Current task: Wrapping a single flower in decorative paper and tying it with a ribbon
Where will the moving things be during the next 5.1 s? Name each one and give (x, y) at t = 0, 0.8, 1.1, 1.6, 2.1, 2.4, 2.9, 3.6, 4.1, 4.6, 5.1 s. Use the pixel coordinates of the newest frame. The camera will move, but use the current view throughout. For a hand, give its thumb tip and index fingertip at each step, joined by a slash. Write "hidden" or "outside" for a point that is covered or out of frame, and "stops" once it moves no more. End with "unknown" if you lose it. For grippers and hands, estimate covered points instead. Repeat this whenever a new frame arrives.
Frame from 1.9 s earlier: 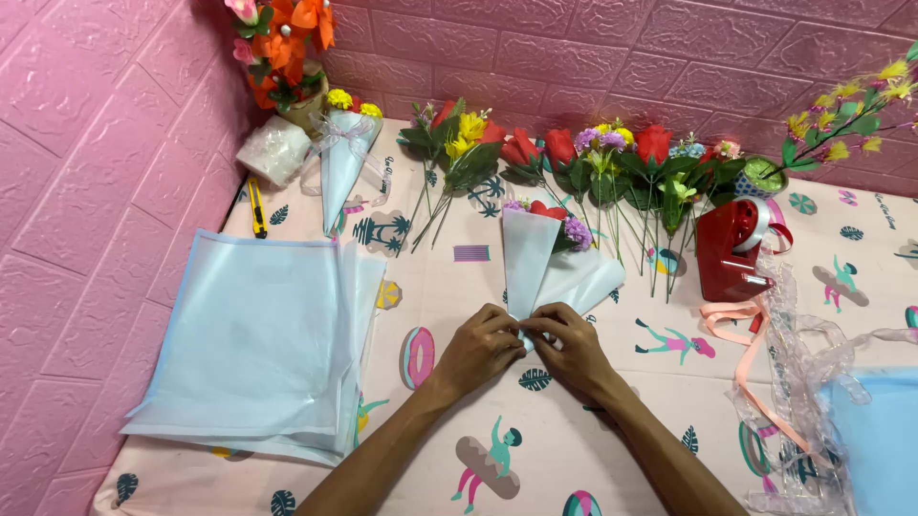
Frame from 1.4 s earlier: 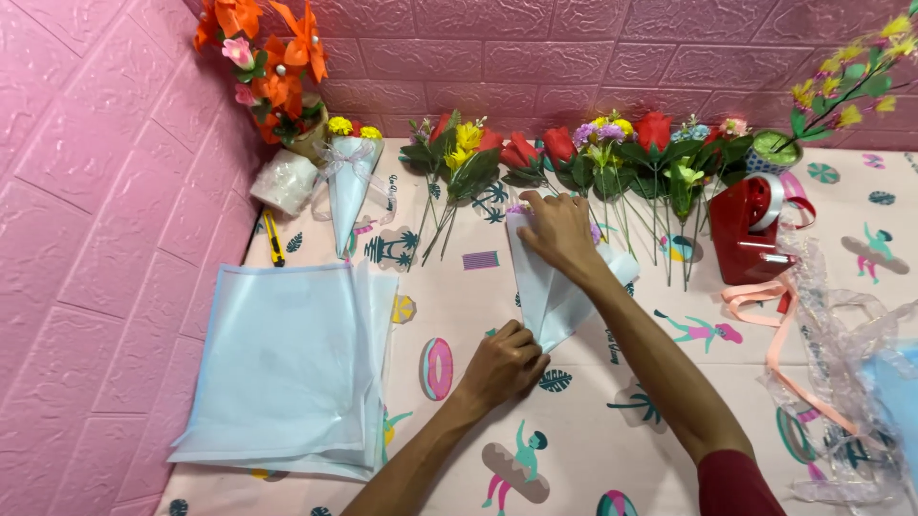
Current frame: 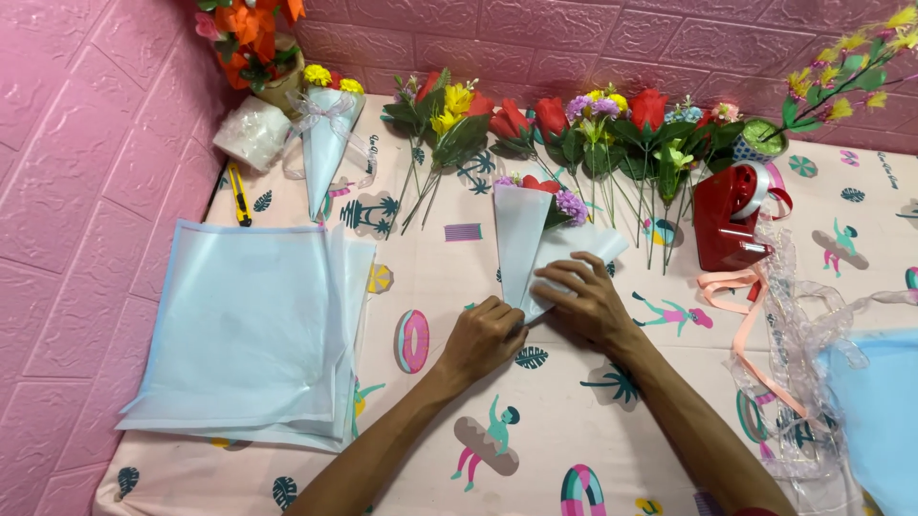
left hand: (526, 324)/(520, 323) (517, 324)/(518, 318) (528, 326)/(514, 330) (523, 319)/(522, 311) (525, 324)/(524, 315) (525, 327)/(519, 330) (521, 328)/(517, 327) (523, 331)/(519, 332) (517, 327)/(517, 324) (535, 320)/(528, 304) (516, 317)/(491, 267)
right hand: (545, 297)/(532, 286) (597, 243)/(587, 205) (592, 221)/(593, 233) (599, 207)/(589, 210) (552, 196)/(557, 193) (542, 197)/(549, 193) (590, 214)/(581, 190) (567, 203)/(573, 203) (555, 216)/(548, 191) (534, 205)/(541, 200) (550, 216)/(548, 207)

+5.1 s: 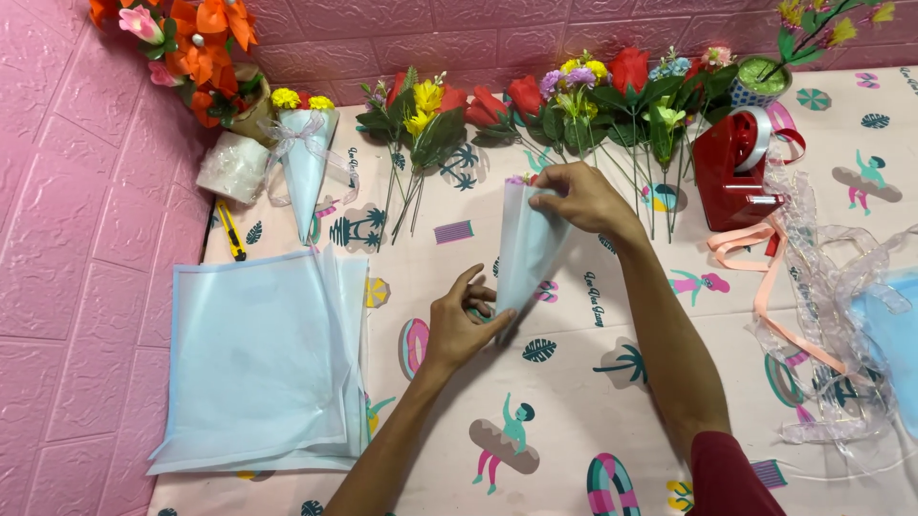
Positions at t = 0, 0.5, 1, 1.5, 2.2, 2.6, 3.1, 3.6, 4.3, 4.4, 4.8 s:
small bouquet in light blue paper cone: (528, 244) (530, 232) (532, 227) (533, 226) (527, 220) (583, 195) (529, 223) (524, 230) (533, 219) (532, 218) (531, 237)
left hand: (512, 314)/(480, 267) (505, 319)/(508, 296) (500, 307)/(512, 303) (508, 316)/(517, 305) (512, 314)/(507, 306) (514, 322)/(507, 317) (511, 319)/(520, 307) (516, 321)/(520, 309) (506, 316)/(514, 302) (505, 315)/(514, 301) (517, 338)/(521, 332)
right hand: (534, 204)/(530, 195) (544, 189)/(543, 184) (543, 181)/(541, 177) (536, 186)/(534, 180) (530, 177)/(537, 174) (605, 143)/(615, 149) (528, 188)/(537, 186) (518, 181)/(529, 180) (530, 179)/(538, 177) (532, 178)/(540, 176) (521, 195)/(528, 191)

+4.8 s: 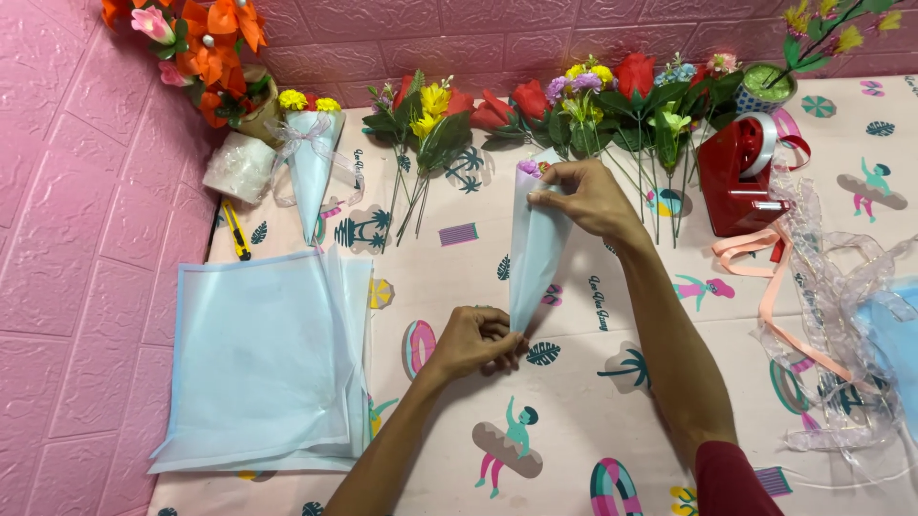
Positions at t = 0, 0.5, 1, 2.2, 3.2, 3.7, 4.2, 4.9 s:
small bouquet in light blue paper cone: (536, 241) (532, 245) (541, 245) (541, 242) (536, 291) (518, 234) (522, 237) (512, 318)
left hand: (522, 342)/(526, 336) (511, 342)/(514, 339) (515, 347)/(514, 344) (527, 333)/(527, 337) (483, 273)/(485, 271) (496, 292)/(498, 271) (502, 308)/(509, 296) (480, 262)/(479, 236)
right hand: (527, 199)/(535, 196) (524, 204)/(536, 181) (555, 211)/(549, 186) (540, 194)/(543, 187) (518, 249)/(519, 241) (534, 192)/(537, 187) (534, 191)/(537, 186) (491, 278)/(492, 272)

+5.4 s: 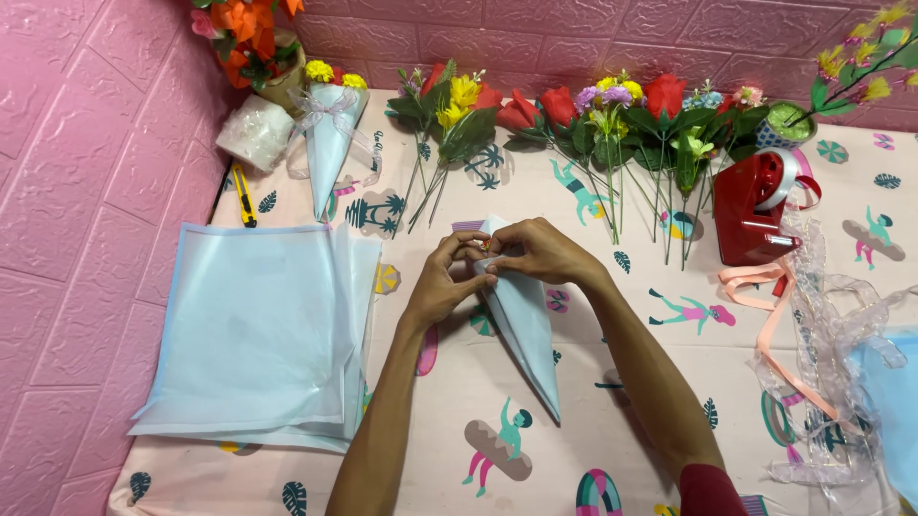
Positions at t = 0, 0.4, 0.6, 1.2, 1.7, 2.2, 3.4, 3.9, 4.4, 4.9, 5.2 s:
small bouquet in light blue paper cone: (519, 315) (517, 311) (513, 292) (514, 289) (514, 288) (522, 305) (520, 297) (510, 304) (507, 307) (505, 312) (521, 317)
left hand: (499, 280)/(489, 239) (494, 276)/(486, 243) (483, 262)/(475, 241) (484, 257)/(478, 236) (485, 256)/(477, 236) (498, 271)/(485, 242) (481, 247)/(476, 241) (493, 252)/(484, 244) (496, 252)/(483, 243) (467, 250)/(444, 233) (481, 251)/(482, 238)
right hand: (489, 270)/(497, 265) (498, 262)/(496, 255) (621, 184)/(626, 172) (792, 222)/(794, 228) (790, 259)/(798, 265) (524, 256)/(497, 215) (519, 253)/(512, 246) (502, 255)/(502, 255) (495, 251)/(494, 256) (493, 266)/(489, 264) (502, 276)/(502, 274)

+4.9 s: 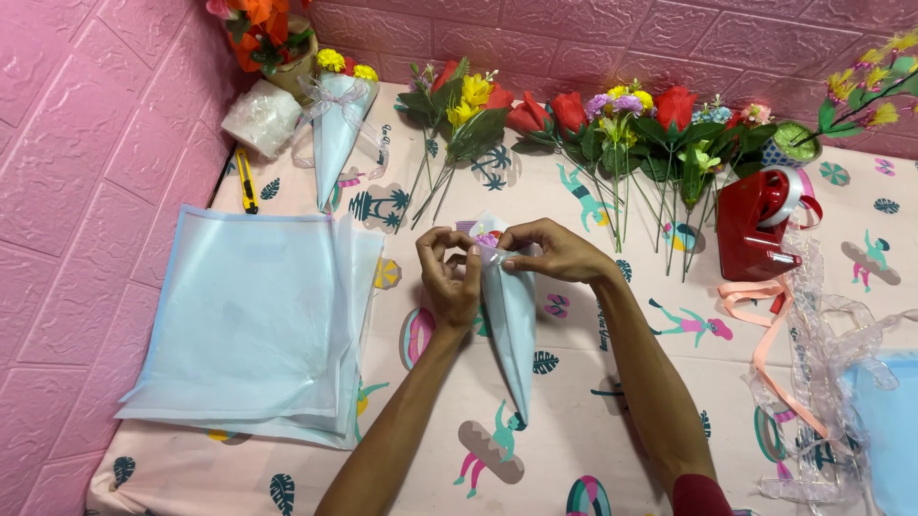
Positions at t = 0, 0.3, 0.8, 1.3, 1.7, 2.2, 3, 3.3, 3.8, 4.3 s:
small bouquet in light blue paper cone: (509, 312) (526, 318) (533, 312) (516, 244) (529, 236) (550, 234) (554, 224) (548, 232) (557, 229) (548, 207)
left hand: (475, 248)/(452, 229) (489, 250)/(491, 237) (492, 264)/(486, 226) (480, 294)/(487, 280) (493, 300)/(503, 281) (500, 296)/(518, 277) (489, 292)/(497, 291) (498, 313)/(507, 312) (480, 306)/(489, 310) (503, 301)/(507, 301)
right hand: (500, 266)/(496, 264) (508, 276)/(508, 275) (518, 265)/(516, 264) (544, 208)/(548, 204) (560, 193)/(559, 200) (573, 187)/(574, 192) (596, 206)/(604, 193) (593, 184)/(597, 191) (615, 216)/(629, 196) (608, 192)/(618, 178)

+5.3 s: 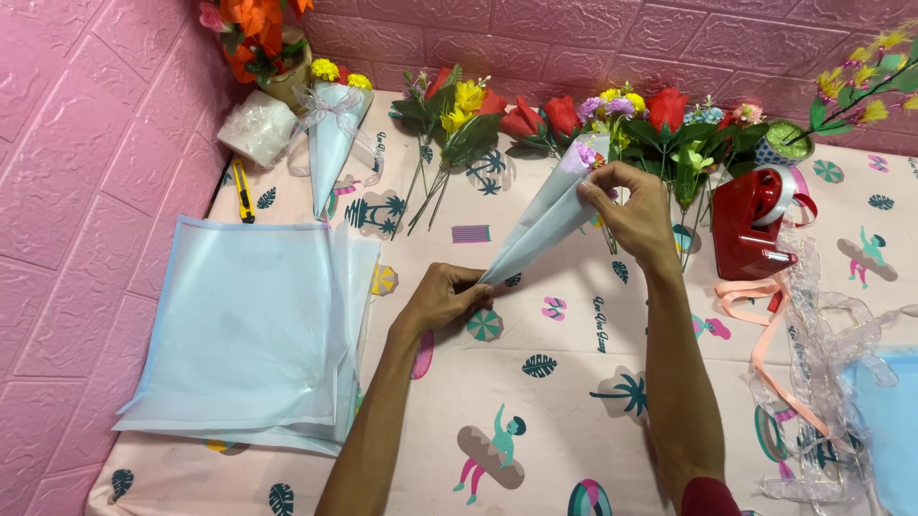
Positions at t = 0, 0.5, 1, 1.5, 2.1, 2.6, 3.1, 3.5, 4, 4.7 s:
small bouquet in light blue paper cone: (554, 212) (553, 215) (553, 212) (551, 205) (563, 213) (557, 239) (564, 238) (554, 228) (556, 217) (568, 202)
left hand: (492, 292)/(503, 279) (483, 284)/(502, 279) (494, 281)/(502, 284) (498, 294)/(501, 285) (505, 293)/(510, 284) (502, 328)/(510, 319) (496, 318)/(503, 312) (490, 320)/(494, 316) (511, 317)/(516, 307) (503, 305)/(503, 295)
right hand: (579, 186)/(581, 188) (587, 176)/(593, 181) (584, 172)/(583, 180) (581, 171)/(584, 180) (601, 169)/(598, 177) (585, 191)/(582, 190) (597, 199)/(598, 194) (599, 188)/(603, 185) (572, 188)/(590, 187) (597, 167)/(610, 176)

